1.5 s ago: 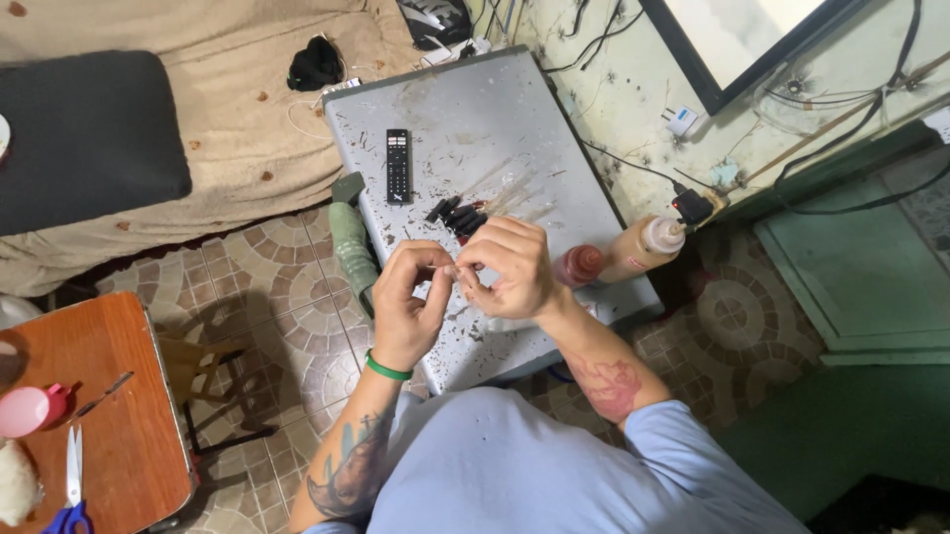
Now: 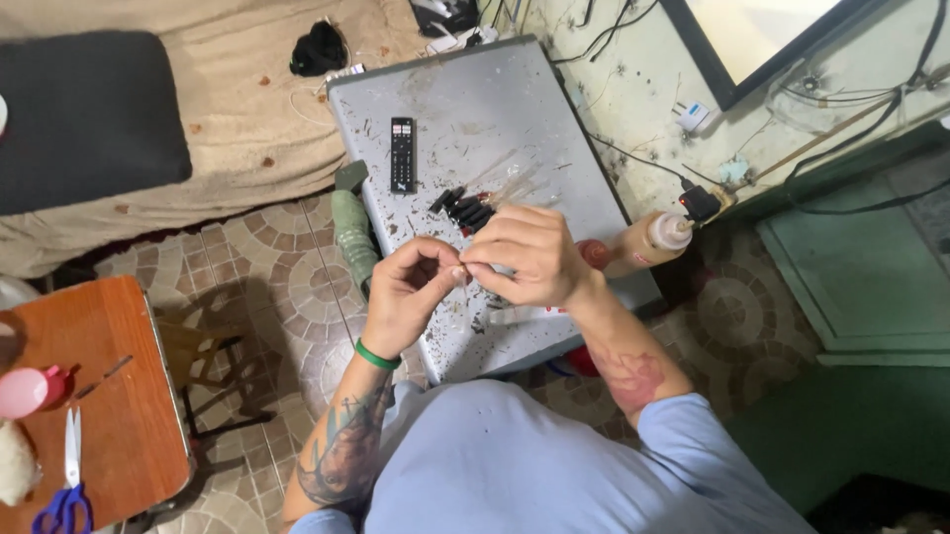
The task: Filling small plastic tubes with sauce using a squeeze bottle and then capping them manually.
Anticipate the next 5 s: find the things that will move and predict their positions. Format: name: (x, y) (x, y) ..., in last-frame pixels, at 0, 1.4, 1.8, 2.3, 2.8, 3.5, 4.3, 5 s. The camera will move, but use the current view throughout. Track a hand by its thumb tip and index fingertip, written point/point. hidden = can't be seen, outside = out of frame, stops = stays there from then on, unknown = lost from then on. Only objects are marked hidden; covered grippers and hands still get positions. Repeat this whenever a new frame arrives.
small plastic sauce tube: (459, 266) (456, 246) (465, 250) (464, 279) (475, 314) (489, 291) (465, 211) hidden
left hand: (465, 270)/(459, 265) (450, 249)/(448, 250) (453, 251)/(452, 253) (458, 274)/(465, 276) (491, 316)/(486, 314) (485, 289)/(487, 302) (457, 211)/(467, 216) (491, 261)/(493, 259)
right hand: (463, 262)/(465, 267) (501, 227)/(500, 214) (481, 228)/(478, 234) (480, 274)/(493, 284) (511, 299)/(515, 318) (519, 278)/(512, 298) (535, 287)/(533, 262) (537, 314)/(537, 301)

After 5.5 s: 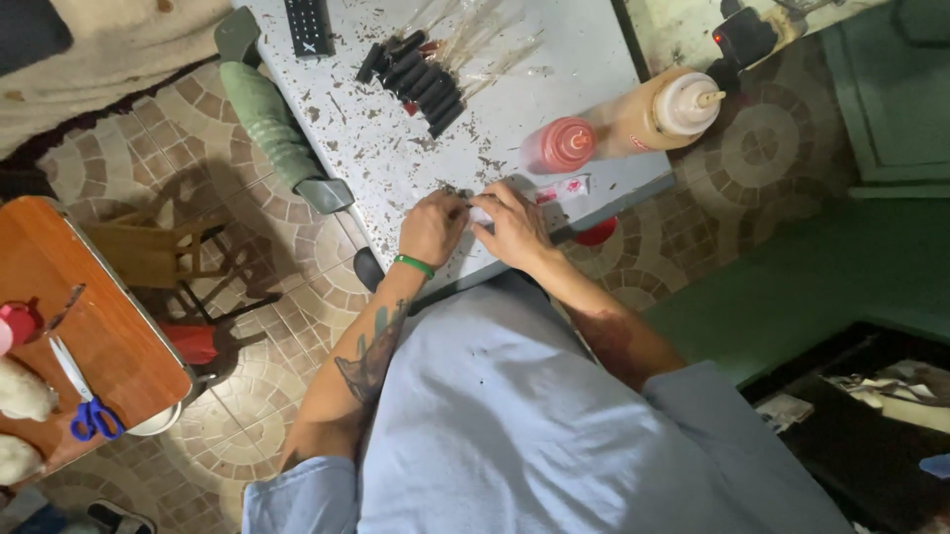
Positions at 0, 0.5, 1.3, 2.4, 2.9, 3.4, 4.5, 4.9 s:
small clear plastic sauce tube: hidden hidden (453, 214) (447, 216) (441, 218) (409, 220) (352, 267) (344, 264)
left hand: (466, 217)/(465, 210) (464, 216)/(463, 213) (450, 217)/(450, 209) (437, 222)/(437, 216) (428, 228)/(425, 224) (354, 245)/(351, 244) (266, 256)/(278, 251) (241, 265)/(250, 254)
right hand: (474, 229)/(472, 203) (473, 222)/(474, 214) (460, 223)/(460, 213) (456, 227)/(458, 222) (457, 223)/(460, 223) (455, 218)/(457, 220) (398, 261)/(394, 255) (430, 244)/(420, 248)

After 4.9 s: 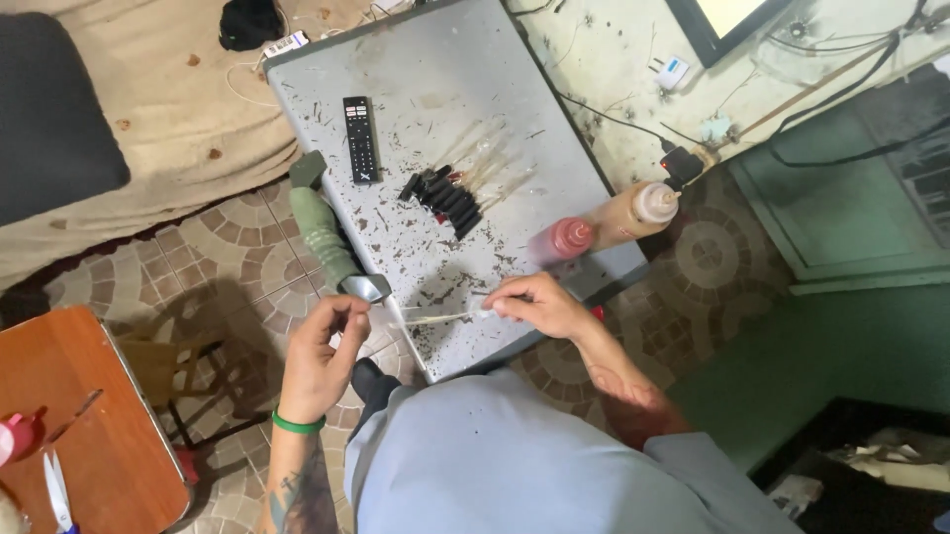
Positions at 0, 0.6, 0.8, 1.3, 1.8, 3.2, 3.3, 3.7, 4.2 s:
small clear plastic sauce tube: (430, 317) (424, 300) (422, 289) (417, 285) (439, 289) (455, 304) (452, 299) (437, 272) (445, 265)
left hand: (357, 316)/(364, 307) (325, 317)/(346, 318) (325, 312)/(340, 309) (321, 316)/(318, 290) (343, 317)/(359, 310) (440, 297)/(450, 300) (432, 291)/(445, 294) (411, 272)/(432, 271) (431, 273)/(447, 267)
right hand: (493, 302)/(485, 306) (501, 291)/(494, 285) (507, 269)/(500, 263) (507, 261)/(507, 247) (506, 250)/(508, 265) (609, 269)/(660, 242) (606, 255)/(660, 218) (596, 235)/(627, 203) (629, 279)/(674, 183)

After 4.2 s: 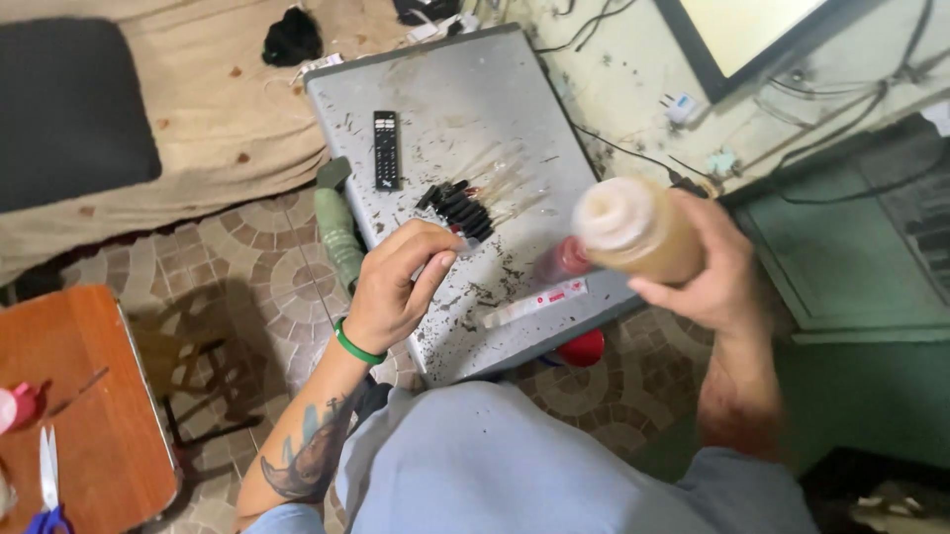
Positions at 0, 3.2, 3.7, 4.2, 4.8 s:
small clear plastic sauce tube: (463, 246) (365, 173) (371, 178) (379, 187) (407, 233)
large squeeze bottle of brown sauce: (641, 231) (412, 39) (454, 54) (526, 81) (637, 189)
left hand: (450, 252)/(465, 249) (345, 97)/(385, 92) (352, 101)/(387, 106) (384, 127)/(397, 144) (420, 181)/(438, 193)
right hand: (632, 285)/(678, 194) (800, 106)/(770, 64) unknown

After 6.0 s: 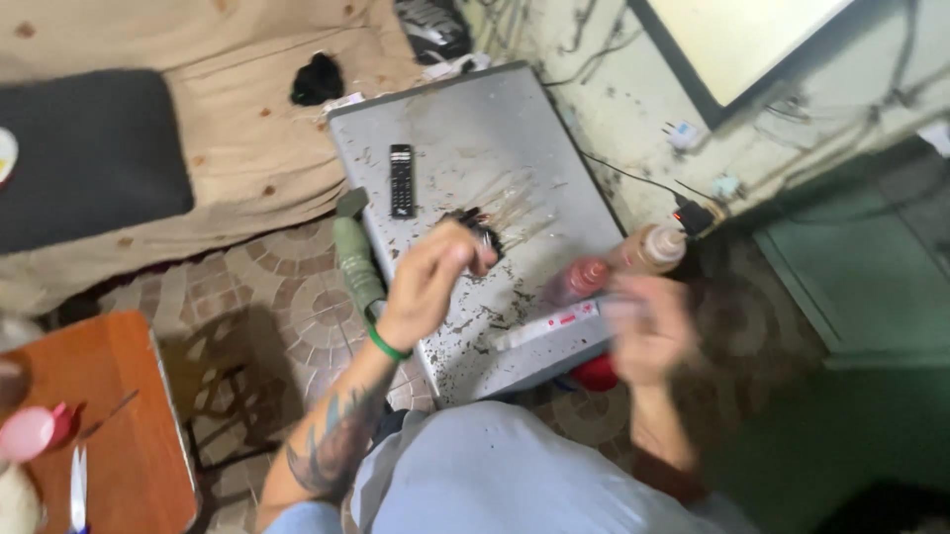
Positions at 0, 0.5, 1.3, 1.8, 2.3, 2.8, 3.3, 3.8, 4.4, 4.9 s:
small clear plastic sauce tube: (482, 249) (461, 313) (454, 310) (473, 325) (475, 316) (491, 295) (492, 291) (510, 309) (515, 279) (510, 283)
left hand: (469, 246)/(488, 267) (462, 309)/(478, 314) (460, 273)/(472, 272) (484, 275)/(489, 278) (489, 270)/(504, 279) (482, 286)/(500, 293) (487, 304)/(501, 271) (517, 270)/(522, 272) (504, 289)/(513, 285) (504, 289)/(518, 257)
right hand: (608, 300)/(626, 278) (458, 303)/(457, 299) (460, 268)/(456, 275) (484, 264)/(479, 275) (485, 261)/(483, 268) (497, 230)/(507, 238) (495, 238)/(508, 248) (503, 238)/(515, 246) (514, 231)/(527, 239) (513, 233)/(525, 241)

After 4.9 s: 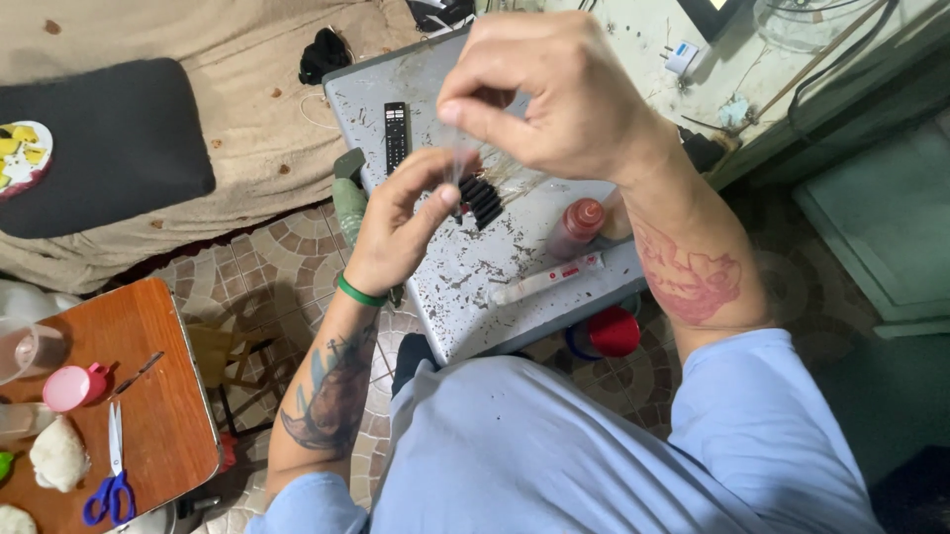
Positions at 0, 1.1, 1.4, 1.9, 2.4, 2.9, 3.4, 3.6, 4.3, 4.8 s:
small clear plastic sauce tube: (453, 172) (461, 143) (460, 191) (458, 253) (463, 252) (462, 226) (459, 230) (475, 244) (460, 250) (476, 247)
left hand: (455, 188)/(473, 157) (450, 186)/(472, 210) (445, 183)/(467, 210) (475, 220)/(475, 256) (474, 223)/(489, 254) (481, 230)/(472, 209) (478, 233)/(469, 214) (472, 239)/(485, 229) (477, 246)/(474, 242) (472, 244)/(480, 253)
right hand: (434, 94)/(450, 106) (463, 18)/(472, 39) (428, 207)/(398, 185) (474, 217)/(474, 208) (481, 224)/(501, 219) (483, 209)/(492, 213) (473, 217)/(481, 224) (474, 228)/(482, 232) (478, 234)/(488, 238) (480, 238)/(493, 239)

